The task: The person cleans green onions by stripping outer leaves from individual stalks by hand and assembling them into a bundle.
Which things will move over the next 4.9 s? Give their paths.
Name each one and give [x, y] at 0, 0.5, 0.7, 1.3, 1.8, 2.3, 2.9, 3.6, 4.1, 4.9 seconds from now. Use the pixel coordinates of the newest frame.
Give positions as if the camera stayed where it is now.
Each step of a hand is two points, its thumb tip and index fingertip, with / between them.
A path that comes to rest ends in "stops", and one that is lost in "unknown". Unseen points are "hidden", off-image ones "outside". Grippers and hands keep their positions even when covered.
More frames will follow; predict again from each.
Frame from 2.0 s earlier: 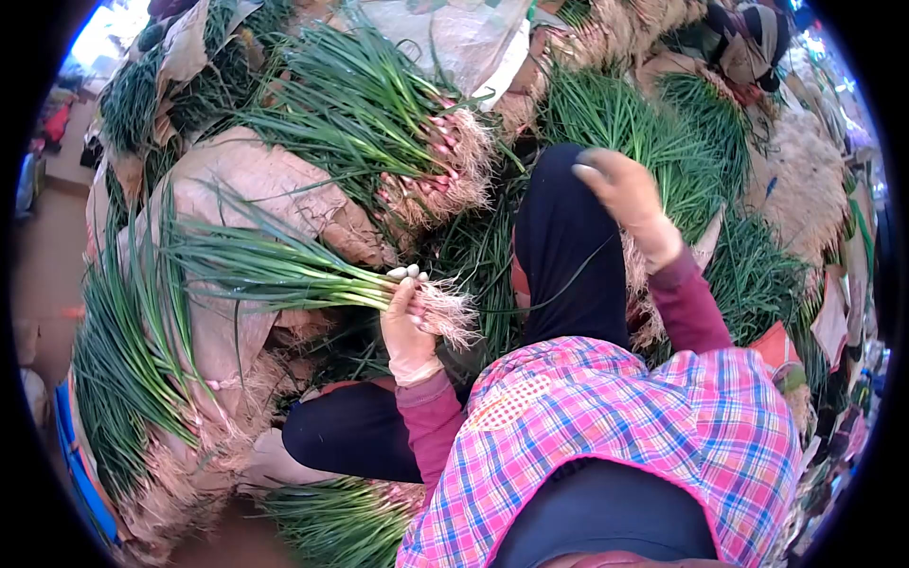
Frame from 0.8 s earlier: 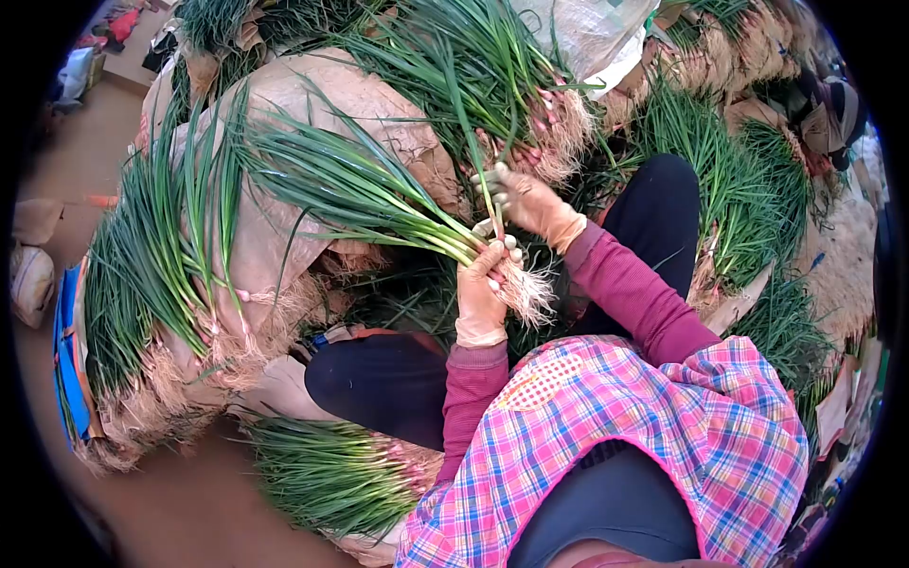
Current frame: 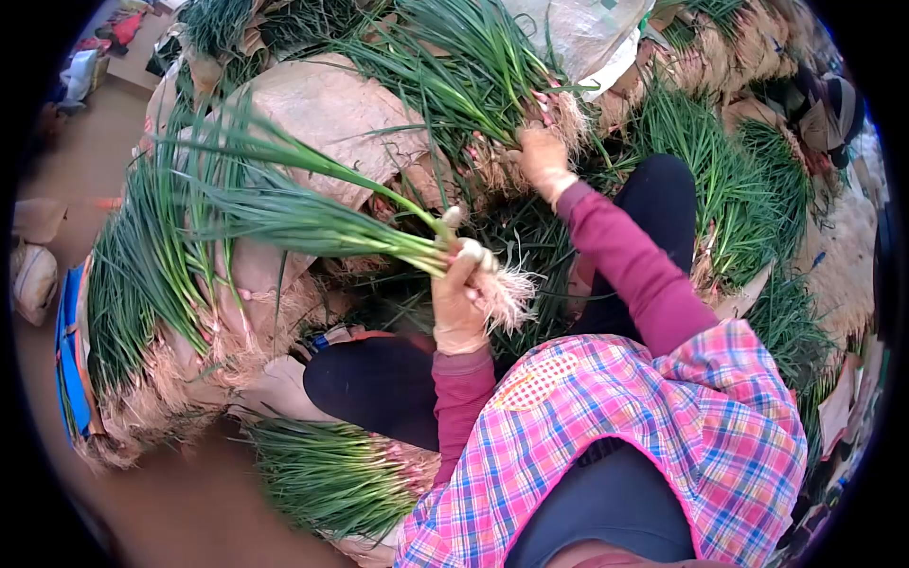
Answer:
bundle of green onions: [369, 237] [397, 222] [393, 223] [360, 271] [394, 235] [381, 239] [386, 224] [403, 225] [401, 220] [386, 232]
left hand: [475, 246]/[456, 207] [496, 241]/[492, 232] [484, 247]/[479, 233] [415, 311]/[401, 263] [482, 255]/[474, 245] [463, 263]/[456, 249] [480, 241]/[469, 220] [497, 248]/[492, 239] [494, 248]/[487, 228] [477, 266]/[450, 210]
right hand: [509, 148]/[521, 135] [465, 185]/[466, 179] [463, 190]/[463, 191] [477, 294]/[469, 291] [463, 224]/[470, 220] [451, 214]/[438, 217] [497, 117]/[502, 113] [496, 189]/[492, 188] [505, 164]/[509, 156] [546, 86]/[552, 85]

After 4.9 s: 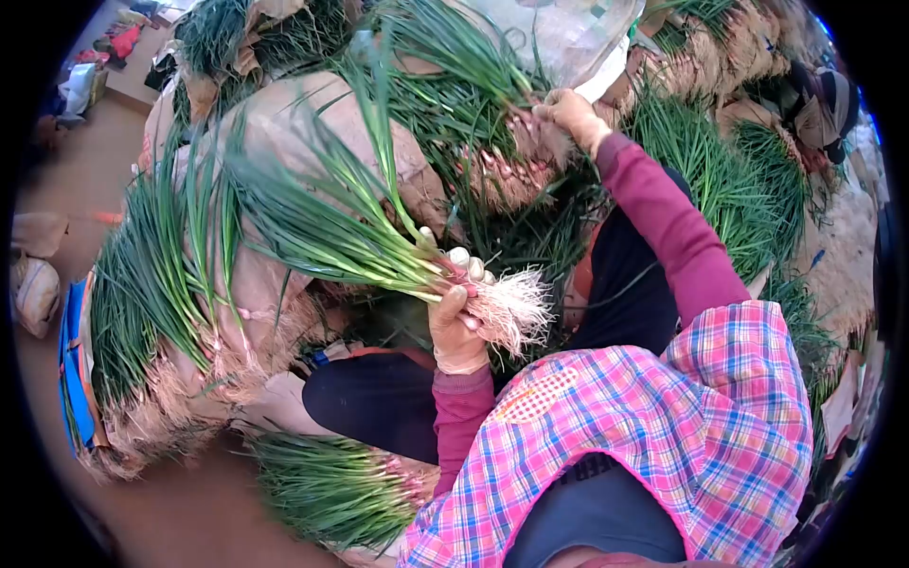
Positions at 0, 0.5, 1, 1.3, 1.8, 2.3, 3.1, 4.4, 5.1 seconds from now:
bundle of green onions: [376, 256] [395, 239] [399, 238] [396, 238] [385, 245] [387, 248] [387, 240] [396, 246] [401, 237]
left hand: [464, 288]/[439, 232] [478, 267]/[461, 236] [493, 260]/[482, 247] [486, 269]/[469, 251] [469, 264]/[458, 246] [472, 271]/[466, 253] [482, 267]/[471, 254] [482, 273]/[471, 255] [489, 266]/[484, 249]
right hand: [535, 101]/[541, 100] [523, 102]/[522, 101] [475, 215]/[474, 216] [475, 199]/[474, 203] [469, 207]/[470, 200] [458, 195]/[440, 199] [463, 206]/[464, 207] [486, 205]/[485, 217] [470, 218]/[466, 221]

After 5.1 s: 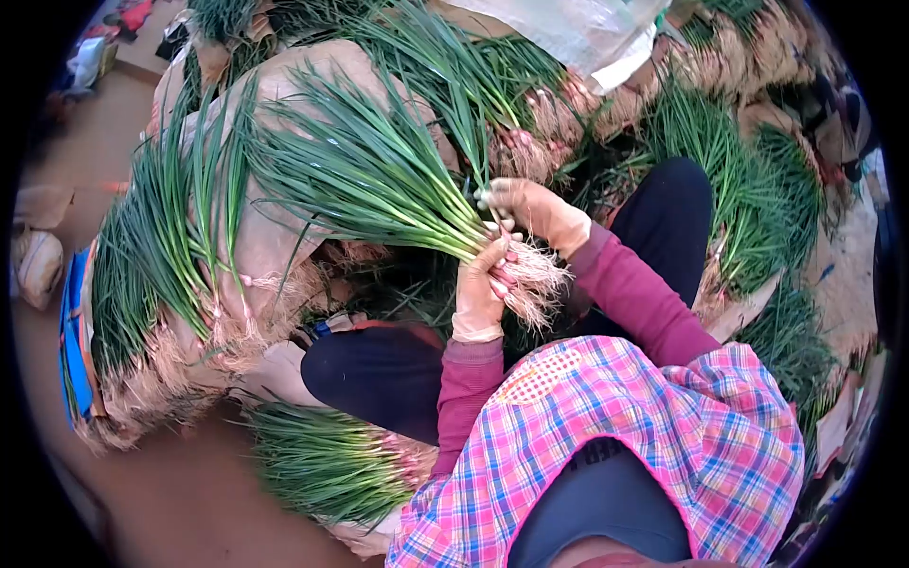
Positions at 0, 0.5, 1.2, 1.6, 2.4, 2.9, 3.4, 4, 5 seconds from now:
bundle of green onions: [412, 207] [400, 215] [405, 215] [415, 214] [398, 223] [410, 213] [402, 206] [388, 236] [401, 214]
left hand: [502, 241]/[498, 223] [487, 252]/[473, 215] [495, 243]/[486, 217] [494, 253]/[486, 228] [479, 267]/[473, 212] [500, 253]/[493, 223] [474, 268]/[481, 228] [450, 293]/[445, 225] [490, 245]/[492, 230]
right hand: [485, 191]/[480, 194] [517, 125]/[528, 121] [501, 182]/[502, 179] [514, 171]/[506, 179] [495, 132]/[503, 131] [482, 173]/[477, 177] [490, 181]/[475, 194] [498, 233]/[512, 228] [496, 170]/[500, 175]

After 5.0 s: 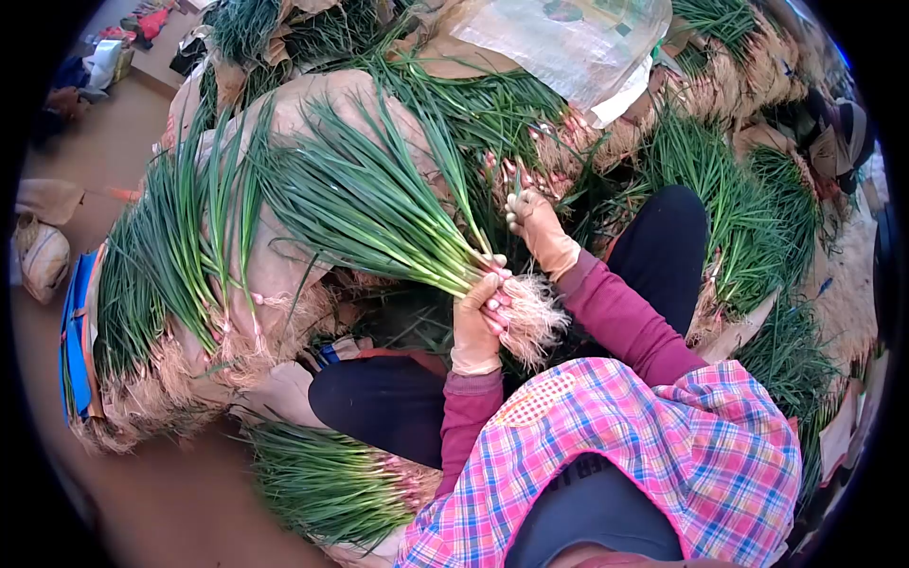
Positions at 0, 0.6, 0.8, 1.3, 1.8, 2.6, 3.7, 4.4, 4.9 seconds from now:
bundle of green onions: [412, 241] [395, 247] [392, 245] [366, 269] [282, 324] [274, 330] [266, 286] [315, 212] [357, 222]
tan wrapping sheet: hidden hidden hidden hidden [446, 206] [436, 212] [397, 49] [473, 71] [573, 55]
large pile of green onions: hidden hidden hidden hidden hidden hidden [414, 138] [432, 21] [470, 95]
left hand: [494, 273]/[496, 259] [470, 280]/[469, 261] [473, 281]/[470, 260] [422, 340]/[416, 291] [344, 450]/[337, 386] [337, 429]/[335, 370] [316, 374]/[318, 315] [381, 286]/[376, 235] [438, 254]/[431, 213]
right hand: [500, 203]/[504, 207] [544, 153]/[545, 133] [600, 87]/[609, 77] [468, 199]/[473, 157] [474, 305]/[457, 297] [390, 158]/[385, 129] outside/[367, 2] [519, 34]/[524, 35] [489, 222]/[483, 212]

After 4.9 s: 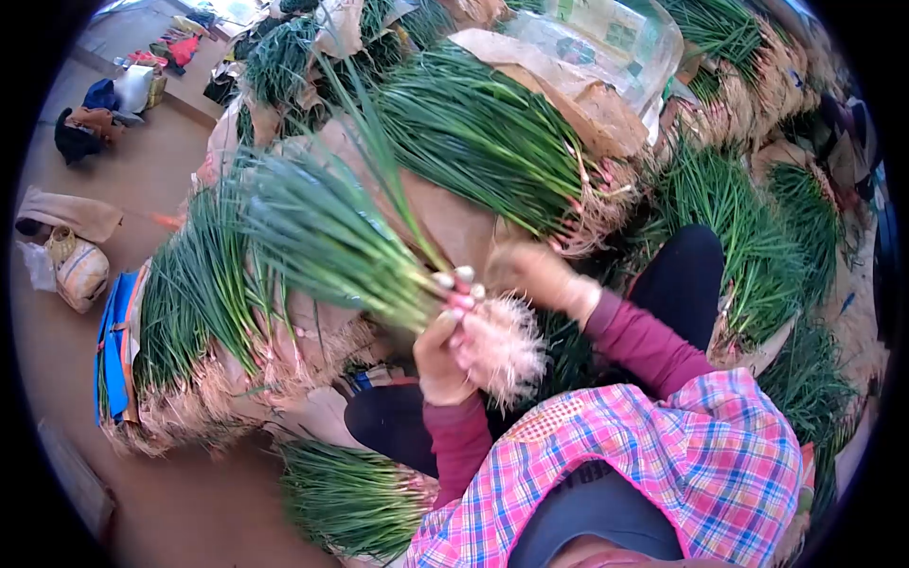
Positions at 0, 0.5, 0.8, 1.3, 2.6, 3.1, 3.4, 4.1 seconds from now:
bundle of green onions: [386, 281] [425, 291] [436, 302] [450, 306] [452, 307] [454, 309] [458, 309] [462, 309]
left hand: [454, 308]/[449, 272] [477, 319]/[481, 295] [480, 332]/[484, 298] [500, 338]/[500, 311] [511, 343]/[514, 321] [519, 346]/[520, 325] [525, 348]/[528, 328] [528, 345]/[528, 334]
right hand: [506, 271]/[501, 262] [554, 190]/[552, 183] [545, 241]/[539, 245] [500, 287]/[500, 289] [492, 259]/[491, 253] [580, 354]/[579, 345] [440, 229]/[449, 219] [360, 253]/[366, 241]

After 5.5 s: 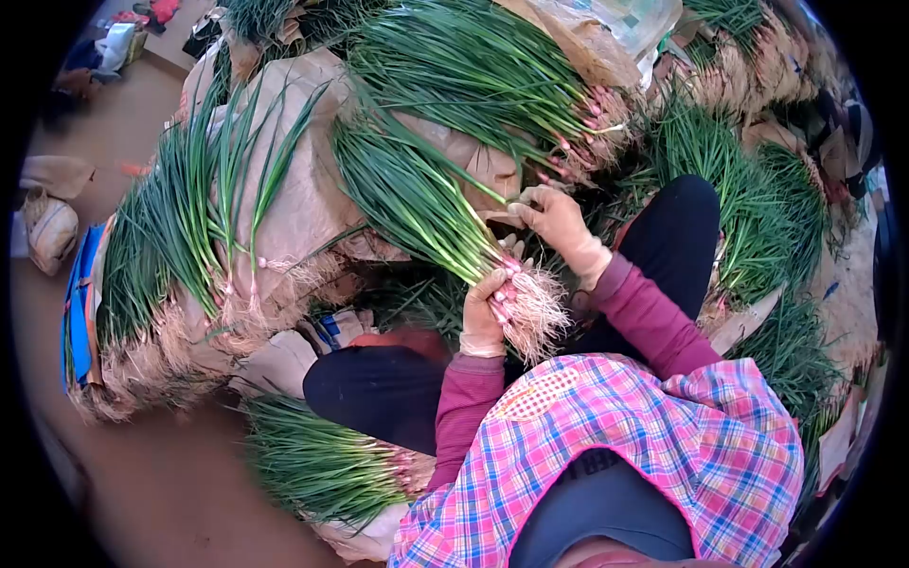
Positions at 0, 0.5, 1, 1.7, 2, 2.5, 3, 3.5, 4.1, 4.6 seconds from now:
bundle of green onions: [443, 227] [438, 238] [419, 248] [432, 215] [428, 217] [440, 219] [438, 226] [444, 228] [448, 235] [452, 239]
single green onion stalk: hidden hidden hidden outside [617, 20] stops
left hand: [502, 269]/[503, 238] [494, 288]/[503, 259] [471, 303]/[484, 262] [483, 259]/[483, 220] [482, 263]/[484, 226] [502, 254]/[502, 222] [500, 264]/[499, 234] [507, 267]/[509, 251] [514, 273]/[521, 272] [517, 276]/[522, 266]
right hand: [513, 208]/[519, 205] [488, 235]/[495, 238] [519, 237]/[527, 237] [599, 60]/[592, 32] [479, 218]/[473, 205] [530, 184]/[535, 182] [552, 226]/[562, 224] [509, 206]/[508, 209] [489, 183]/[490, 182] [515, 203]/[514, 186]

